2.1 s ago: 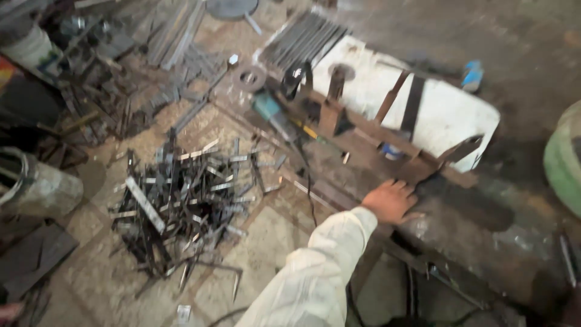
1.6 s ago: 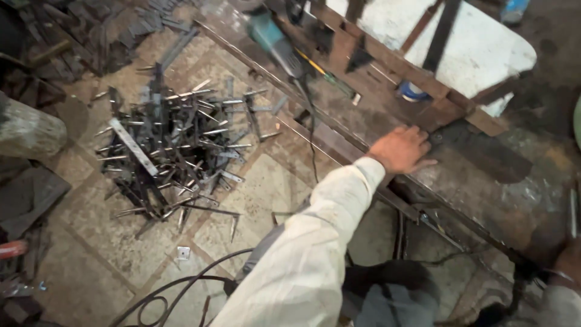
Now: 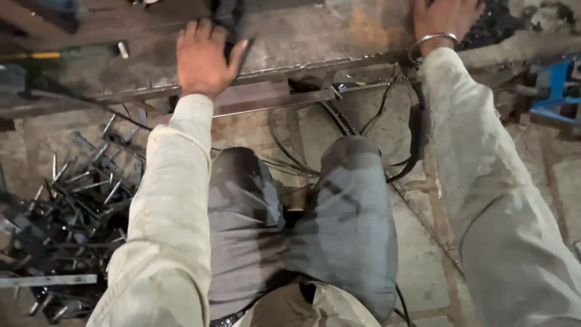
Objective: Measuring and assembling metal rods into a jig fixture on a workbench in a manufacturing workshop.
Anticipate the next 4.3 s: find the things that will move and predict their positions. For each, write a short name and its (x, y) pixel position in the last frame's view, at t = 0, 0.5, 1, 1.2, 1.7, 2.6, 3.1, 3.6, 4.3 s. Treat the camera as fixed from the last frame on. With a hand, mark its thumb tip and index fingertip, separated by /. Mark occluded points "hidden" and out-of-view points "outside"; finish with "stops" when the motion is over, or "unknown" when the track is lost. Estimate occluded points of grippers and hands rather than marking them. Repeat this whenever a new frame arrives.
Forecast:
left hand: (244, 45)/(223, 37) (242, 38)/(219, 32) (244, 39)/(221, 35) (244, 39)/(221, 35) (247, 42)/(224, 37) (247, 42)/(224, 37) (247, 46)/(224, 43) (250, 59)/(229, 54) (253, 68)/(234, 63)

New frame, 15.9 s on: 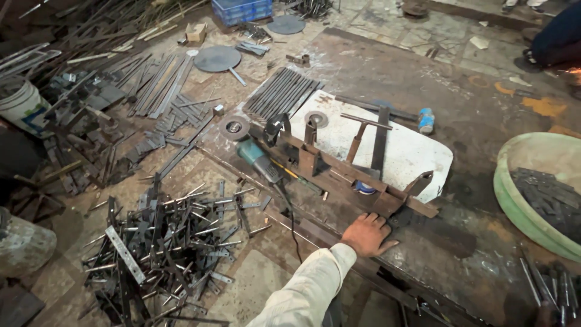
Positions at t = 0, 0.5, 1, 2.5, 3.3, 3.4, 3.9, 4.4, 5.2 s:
left hand: (396, 245)/(383, 232) (397, 243)/(384, 231) (395, 246)/(382, 234) (377, 248)/(368, 236) (364, 242)/(356, 231) (366, 244)/(358, 232) (371, 244)/(361, 233) (377, 248)/(365, 236) (383, 252)/(373, 240)

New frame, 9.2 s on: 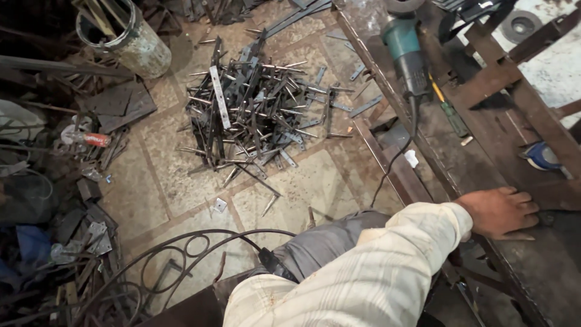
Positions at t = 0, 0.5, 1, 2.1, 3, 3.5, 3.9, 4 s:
left hand: (529, 243)/(531, 222) (526, 243)/(525, 223) (513, 237)/(513, 221) (507, 239)/(502, 220) (507, 237)/(500, 218) (512, 244)/(503, 224) (520, 249)/(510, 229) (520, 249)/(510, 229)

